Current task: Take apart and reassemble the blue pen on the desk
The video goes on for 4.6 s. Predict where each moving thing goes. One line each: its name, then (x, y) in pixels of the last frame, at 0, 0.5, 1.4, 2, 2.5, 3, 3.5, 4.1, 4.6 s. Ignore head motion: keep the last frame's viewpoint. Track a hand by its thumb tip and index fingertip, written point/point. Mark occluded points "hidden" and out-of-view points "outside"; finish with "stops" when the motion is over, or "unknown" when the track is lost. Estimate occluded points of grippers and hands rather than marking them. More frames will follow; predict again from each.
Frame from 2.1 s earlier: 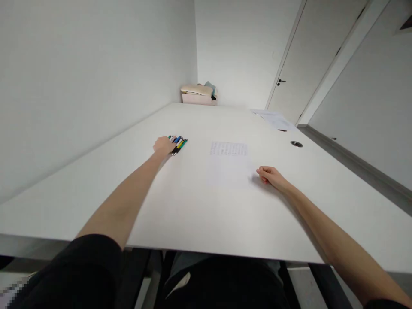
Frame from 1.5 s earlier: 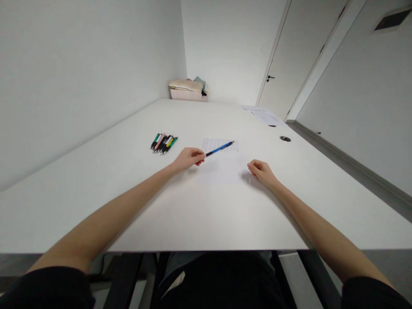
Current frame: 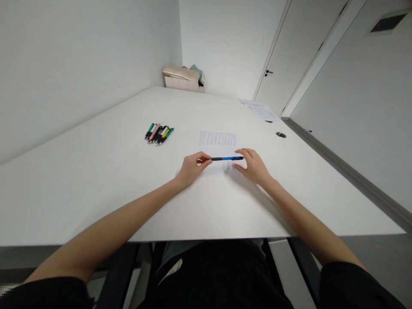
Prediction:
right hand: (234, 164)/(234, 153) (231, 164)/(229, 161) (230, 167)/(229, 166) stops

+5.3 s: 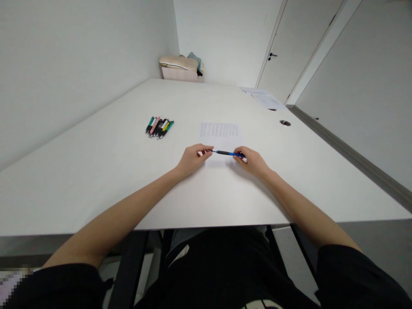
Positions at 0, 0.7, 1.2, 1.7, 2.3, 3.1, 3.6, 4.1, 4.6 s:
blue pen barrel: (232, 154) (232, 154) (232, 155) (233, 154) (236, 153) (236, 153) (240, 146) (239, 149) (241, 152)
black rubber pen grip: (224, 153) (225, 154) (225, 154) (226, 153) (228, 150) (228, 150) (239, 136) (240, 139) (242, 143)
metal pen tip cone: (208, 150) (208, 153) (209, 154) (207, 150) (204, 146) (200, 141) (203, 145) (215, 152) (219, 155)
small pen spring: hidden hidden hidden hidden hidden (204, 141) (208, 146) (221, 154) (223, 156)
thin ink refill: (214, 151) (214, 153) (216, 154) (214, 151) (215, 148) (220, 147) (238, 126) (240, 129) (244, 133)
left hand: (212, 153)/(214, 148) (212, 156)/(213, 151) (213, 157)/(212, 156) (208, 153)/(208, 150) (206, 148)/(205, 145) (201, 140)/(200, 144) (205, 144)/(203, 151) (217, 156)/(217, 151) (221, 158)/(221, 154)
right hand: (236, 158)/(234, 155) (236, 158)/(235, 156) (236, 158)/(235, 156) (237, 157)/(235, 155) (238, 156)/(237, 154) (237, 157)/(236, 154) (239, 148)/(239, 148) (231, 153)/(231, 151) (227, 156)/(226, 158)

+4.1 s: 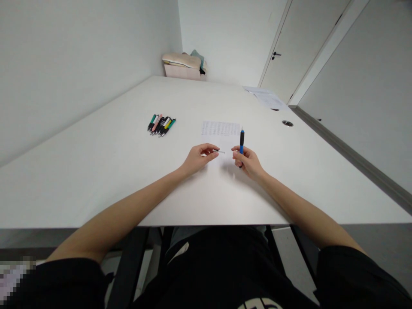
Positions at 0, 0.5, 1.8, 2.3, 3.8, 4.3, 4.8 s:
black rubber pen grip: (242, 138) (245, 142) (249, 139) (250, 139) (250, 138) (243, 142) (237, 146)
metal pen tip cone: (217, 151) (221, 154) (210, 148) hidden (198, 164) hidden hidden
small pen spring: (223, 153) (225, 155) (230, 150) (231, 149) (232, 148) (226, 154) (222, 159)
thin ink refill: (242, 129) (246, 133) (251, 130) (251, 129) (251, 129) (243, 133) (237, 136)
left hand: (219, 155)/(219, 150) (223, 157)/(223, 153) (210, 146)/(208, 150) (198, 164)/(195, 163) (194, 167)/(198, 164) (216, 158)/(216, 154) (218, 159)/(218, 159)
right hand: (233, 153)/(233, 150) (228, 155)/(227, 157) (234, 151)/(234, 153) (234, 150)/(235, 152) (236, 149)/(237, 151) (229, 153)/(230, 155) (225, 157)/(226, 160)

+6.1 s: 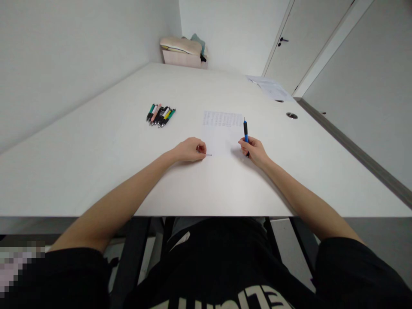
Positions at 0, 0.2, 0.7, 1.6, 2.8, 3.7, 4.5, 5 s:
blue pen barrel: (247, 138) (246, 138) (246, 138) (246, 139) (236, 147) (237, 146) (247, 141) (250, 138)
black rubber pen grip: (245, 129) (246, 128) (246, 128) (240, 133) (227, 147) (229, 146) (239, 140) (242, 137)
thin ink refill: (245, 118) (244, 118) (244, 118) (232, 128) (218, 147) (217, 146) (217, 142) (222, 147)
left hand: (203, 156)/(203, 155) (203, 156)/(203, 156) (202, 156)/(203, 156) (206, 141)/(202, 146) (215, 150)/(219, 145) (213, 148)/(214, 147) (208, 144)/(208, 145) (213, 149)/(214, 149)
right hand: (239, 142)/(240, 144) (239, 142)/(241, 143) (239, 142)/(240, 143) (245, 140)/(244, 139) (236, 149)/(235, 148) (238, 149)/(237, 147) (247, 144)/(246, 142) (250, 141)/(250, 140)

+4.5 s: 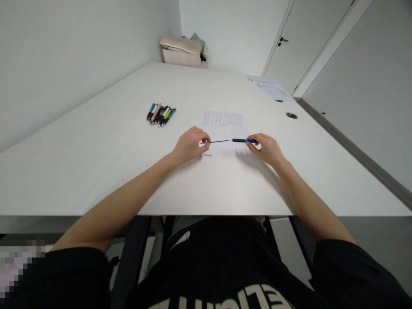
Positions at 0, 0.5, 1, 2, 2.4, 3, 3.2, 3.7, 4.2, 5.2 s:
blue pen barrel: (247, 141) (250, 138) (249, 138) (249, 139) (249, 138) (241, 142) (235, 145) (232, 150) (232, 149) (247, 142)
black rubber pen grip: (239, 140) (242, 137) (242, 137) (241, 138) (242, 136) (233, 141) (227, 145) (224, 149) (222, 149) (218, 145)
thin ink refill: (217, 142) (222, 147) (225, 154) stops
left hand: (208, 143)/(209, 144) (214, 149)/(214, 149) (219, 153)/(219, 155) (219, 154)/(219, 156) (222, 155)/(219, 154) (211, 139)/(212, 138) (218, 147)/(219, 142) (221, 150)/(221, 149) (221, 149)/(222, 148) (218, 147)/(218, 145)
right hand: (247, 143)/(246, 142) (250, 140)/(250, 139) (249, 141)/(248, 139) (249, 141)/(248, 140) (251, 141)/(248, 139) (245, 145)/(242, 142) (240, 148)/(236, 146) (236, 153)/(231, 150) (236, 152)/(232, 150) (251, 145)/(248, 143)

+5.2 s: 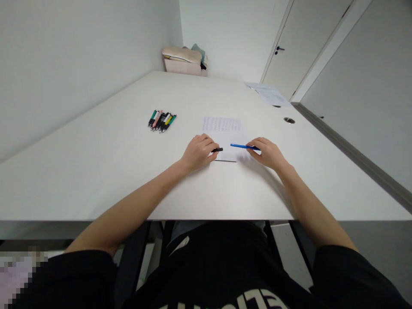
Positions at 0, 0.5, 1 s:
black rubber pen grip: (217, 150) (245, 160) (247, 161)
left hand: (217, 152)/(218, 150) (244, 161)/(244, 160) (247, 162)/(246, 162)

